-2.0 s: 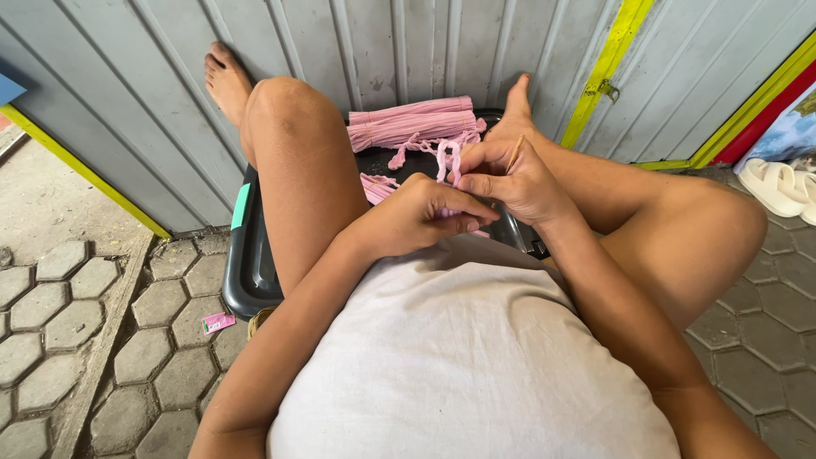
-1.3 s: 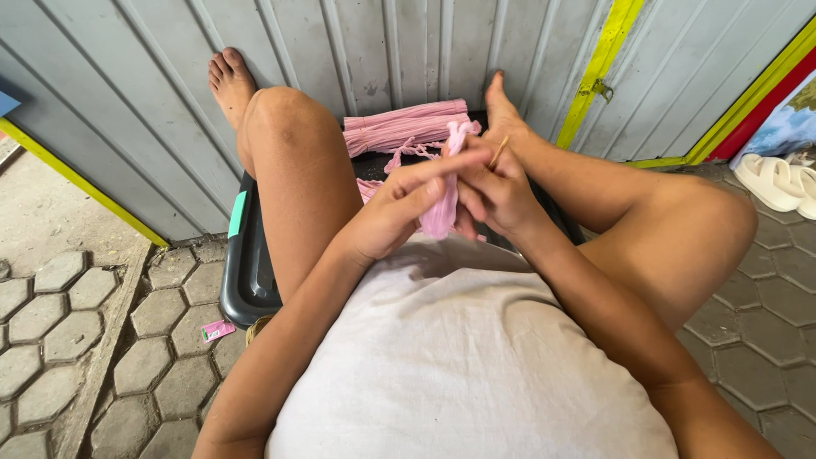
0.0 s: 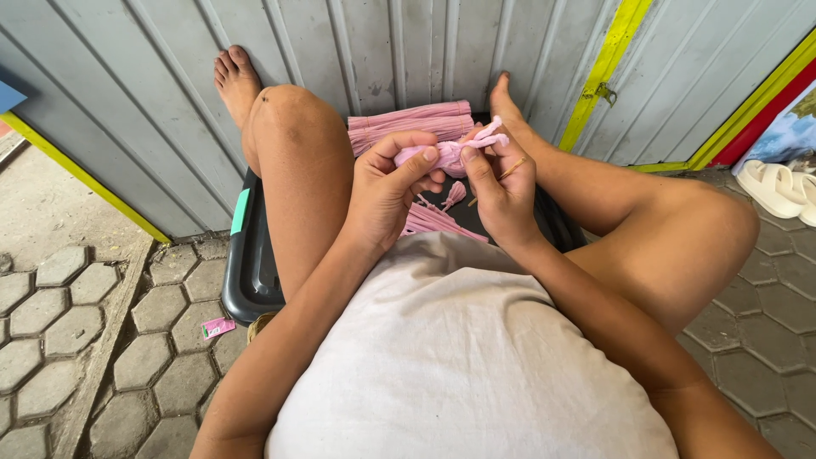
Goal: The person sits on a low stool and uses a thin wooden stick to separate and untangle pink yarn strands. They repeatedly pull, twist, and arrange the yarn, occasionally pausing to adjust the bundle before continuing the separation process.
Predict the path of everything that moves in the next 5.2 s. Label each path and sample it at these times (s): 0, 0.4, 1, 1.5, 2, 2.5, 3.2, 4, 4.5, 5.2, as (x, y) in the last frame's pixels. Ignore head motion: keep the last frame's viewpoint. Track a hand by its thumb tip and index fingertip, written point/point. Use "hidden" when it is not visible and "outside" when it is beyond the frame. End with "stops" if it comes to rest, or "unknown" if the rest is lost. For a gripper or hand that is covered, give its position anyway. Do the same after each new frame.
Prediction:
pink pipe-cleaner flower bud: (442, 157) (436, 158) (420, 156) (440, 186) (417, 166) (446, 194) (432, 175) (435, 160) (434, 165) (431, 168)
thin wooden stick: (495, 182) (494, 188) (492, 198) (490, 184) (486, 191) (482, 199) (485, 188) (482, 183) hidden hidden
left hand: (434, 150)/(433, 137) (434, 159)/(430, 147) (418, 148)/(412, 137) (447, 180)/(444, 168) (428, 164)/(425, 153) (449, 189)/(449, 179) (448, 189)/(418, 127) (445, 174)/(428, 124) (434, 155)/(426, 132) (421, 144)/(422, 164)
right hand: (468, 146)/(459, 141) (469, 146)/(469, 131) (449, 155)/(450, 160) (447, 170)/(447, 169) (428, 183)/(431, 185) (446, 178)/(450, 181) (459, 192)/(451, 190) (453, 189)/(438, 193) (441, 192)/(458, 208) (450, 174)/(454, 179)

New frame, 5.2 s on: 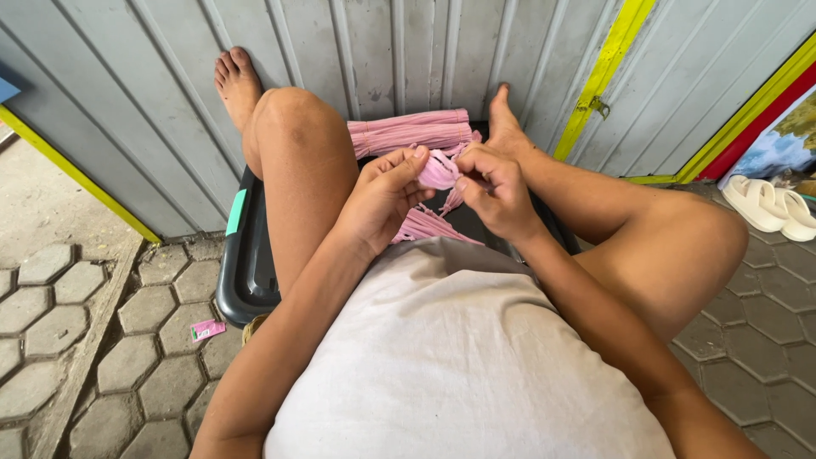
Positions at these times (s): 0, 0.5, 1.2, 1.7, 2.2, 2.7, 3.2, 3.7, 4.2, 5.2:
pink pipe-cleaner flower bud: (437, 171) (439, 165) (442, 155) (442, 157) (441, 163) (434, 156) (432, 163) (428, 162) (434, 166) (450, 174)
left hand: (428, 146)/(429, 166) (424, 141)/(427, 162) (437, 155)/(438, 127) (434, 153)/(427, 128) (429, 148)/(440, 144) (431, 154)/(430, 140) (419, 142)/(427, 146) (408, 143)/(409, 149) (421, 143)/(424, 151) (464, 172)/(462, 180)
right hand: (456, 177)/(459, 182) (462, 176)/(456, 177) (469, 165)/(454, 157) (467, 178)/(452, 168) (463, 181)/(446, 170) (453, 169)/(449, 161) (449, 180)/(443, 170) (464, 177)/(460, 189) (458, 178)/(449, 173) (456, 181)/(450, 176)

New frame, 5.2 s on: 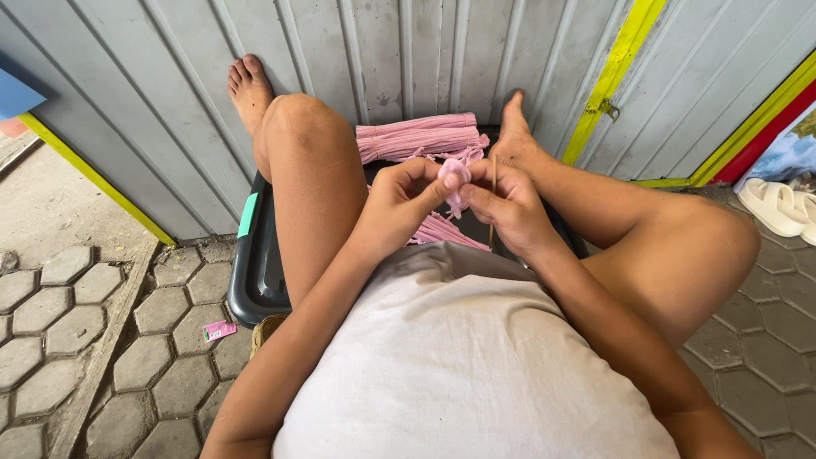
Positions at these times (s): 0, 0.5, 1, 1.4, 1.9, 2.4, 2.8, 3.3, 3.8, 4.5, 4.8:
pink pipe-cleaner flower bud: (454, 179) (464, 181) (458, 176) (467, 187) (462, 188) (462, 187) (444, 162) (435, 174) (446, 194) (454, 189) (442, 145)
thin wooden stick: (493, 198) (495, 193) (496, 195) (497, 194) (496, 200) (496, 196) (492, 202) (490, 189) (504, 198) (505, 196) (483, 166)
left hand: (467, 176)/(465, 184) (457, 185)/(457, 185) (470, 194)/(464, 184) (473, 196)/(472, 193) (462, 198)/(463, 200) (459, 180)/(463, 183) (428, 153)/(438, 157) (439, 161)/(448, 163) (455, 188)/(456, 198) (460, 182)/(465, 188) (301, 142)/(298, 127)
right hand: (460, 186)/(454, 181) (478, 188)/(472, 181) (470, 189)/(466, 179) (482, 196)/(476, 188) (467, 204)/(464, 196) (482, 181)/(464, 174) (456, 194)/(453, 183) (445, 203)/(445, 191) (460, 189)/(458, 174) (469, 175)/(466, 176) (451, 140)/(454, 143)

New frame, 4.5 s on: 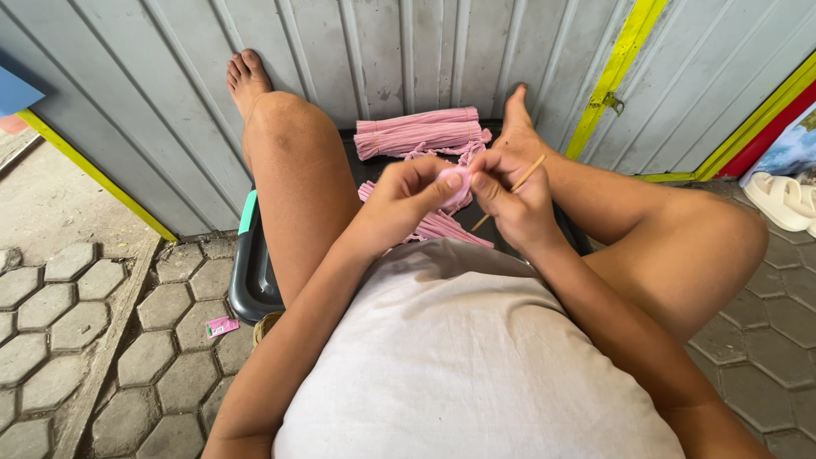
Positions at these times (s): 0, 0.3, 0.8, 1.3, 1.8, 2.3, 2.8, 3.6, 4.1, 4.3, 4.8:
pink pipe-cleaner flower bud: (456, 186) (444, 140) (498, 191) stops
thin wooden stick: (509, 193) (486, 161) (429, 198) (450, 172) (450, 172) (450, 171) (439, 173) (454, 172) (472, 164) (472, 168) (472, 178)
loose bundle of pink pipe cleaners: (435, 227) (435, 227) (400, 207) (425, 190) (437, 190) (426, 223) (404, 223) (419, 224) stops
pair of pink pipe cleaners: hidden hidden hidden hidden hidden (419, 143) (410, 157) (428, 154) (445, 149) (410, 165) (379, 168)
single pink pipe cleaner: hidden hidden hidden hidden hidden (351, 188) (351, 188) (316, 319) (392, 220) (393, 237) (396, 245)
left hand: (463, 179)/(468, 184) (299, 138)/(296, 122) (262, 218)/(282, 210) (408, 229)/(411, 199) (447, 222)/(442, 195) (421, 243)/(417, 222) (431, 240)/(432, 233) (380, 278)/(390, 278) (382, 202)/(377, 195) (379, 135)/(395, 132) (376, 162)/(395, 165)
right hand: (472, 171)/(469, 172) (453, 135)/(456, 138) (426, 211)/(425, 213) (429, 178)/(425, 184) (419, 192)/(419, 194) (425, 155)/(418, 164) (413, 165)/(409, 170) (437, 164)/(431, 167) (451, 154)/(445, 162) (433, 186)/(427, 189) (425, 205)/(420, 207)

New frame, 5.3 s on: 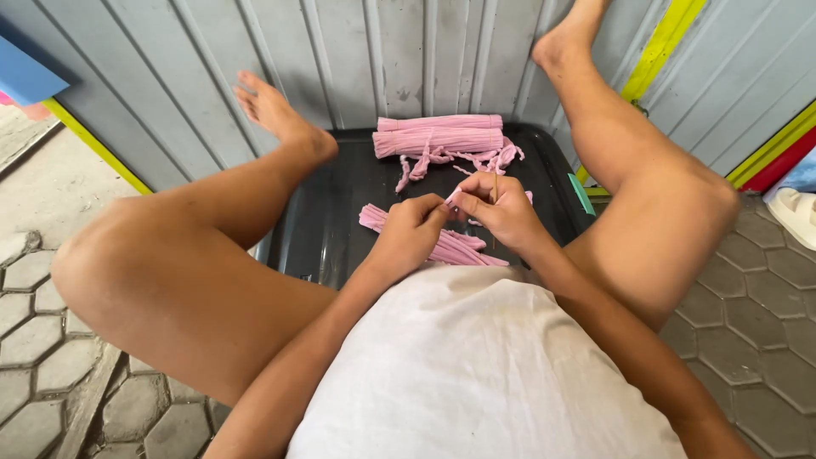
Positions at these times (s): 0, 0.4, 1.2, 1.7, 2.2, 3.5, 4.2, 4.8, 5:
thin wooden stick: (495, 191) (522, 198) (517, 212) (492, 200) hidden hidden (481, 205) (443, 261) (446, 251)
pair of pink pipe cleaners: (449, 201) (461, 203) (464, 204) (442, 200) (408, 204) (371, 212) (272, 214) (383, 229) (352, 232)
left hand: (448, 205)/(457, 217) (460, 203)/(456, 232) (461, 209)/(458, 240) (443, 206)/(437, 231) (411, 207)/(412, 231) (335, 182)/(364, 187) (132, 181)/(178, 187) (304, 175)/(339, 178) (239, 195)/(280, 194)
right hand: (455, 196)/(452, 195) (464, 196)/(464, 189) (466, 199)/(465, 191) (445, 195)/(441, 193) (415, 204)/(409, 198) (409, 239)/(409, 259) (454, 204)/(455, 222) (417, 259)/(425, 273) (420, 235)/(428, 260)

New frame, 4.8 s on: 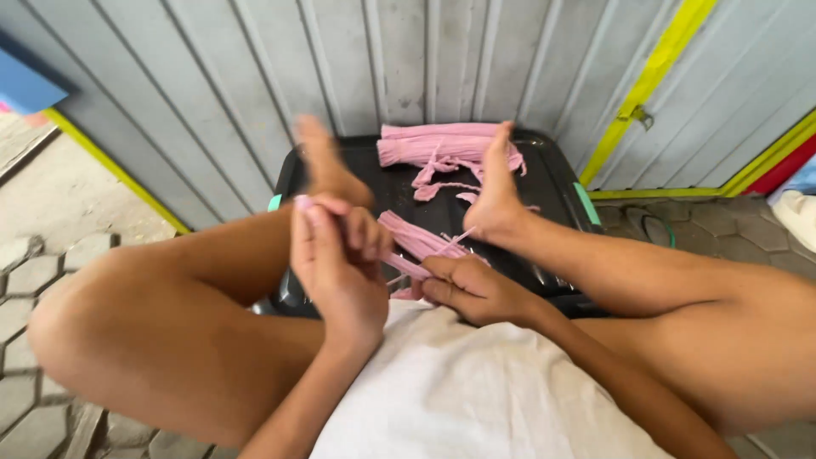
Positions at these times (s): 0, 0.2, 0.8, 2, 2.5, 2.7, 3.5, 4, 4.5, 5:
thin wooden stick: (450, 286) (454, 277) hidden (505, 212) hidden hidden hidden hidden hidden hidden
pair of pink pipe cleaners: (389, 258) (357, 264) (351, 216) (464, 201) (466, 207) (466, 206) (444, 196) (445, 144) (440, 186) (432, 208)
left hand: (306, 209)/(343, 209) (241, 237)/(283, 233) (252, 166)/(280, 164) (455, 195)/(464, 217) (463, 206)/(466, 232) (465, 207)/(470, 233) (440, 197)/(450, 216) (438, 148)/(455, 170) (440, 172)/(458, 192) (425, 185)/(441, 198)
right hand: (423, 285)/(432, 298) (426, 262)/(435, 286) (458, 230)/(470, 246) (471, 208)/(468, 202) (471, 207)/(467, 205) (470, 207)/(467, 203) (478, 264)/(454, 271) (436, 247)/(421, 258) (433, 242)/(433, 253) (427, 253)/(443, 267)

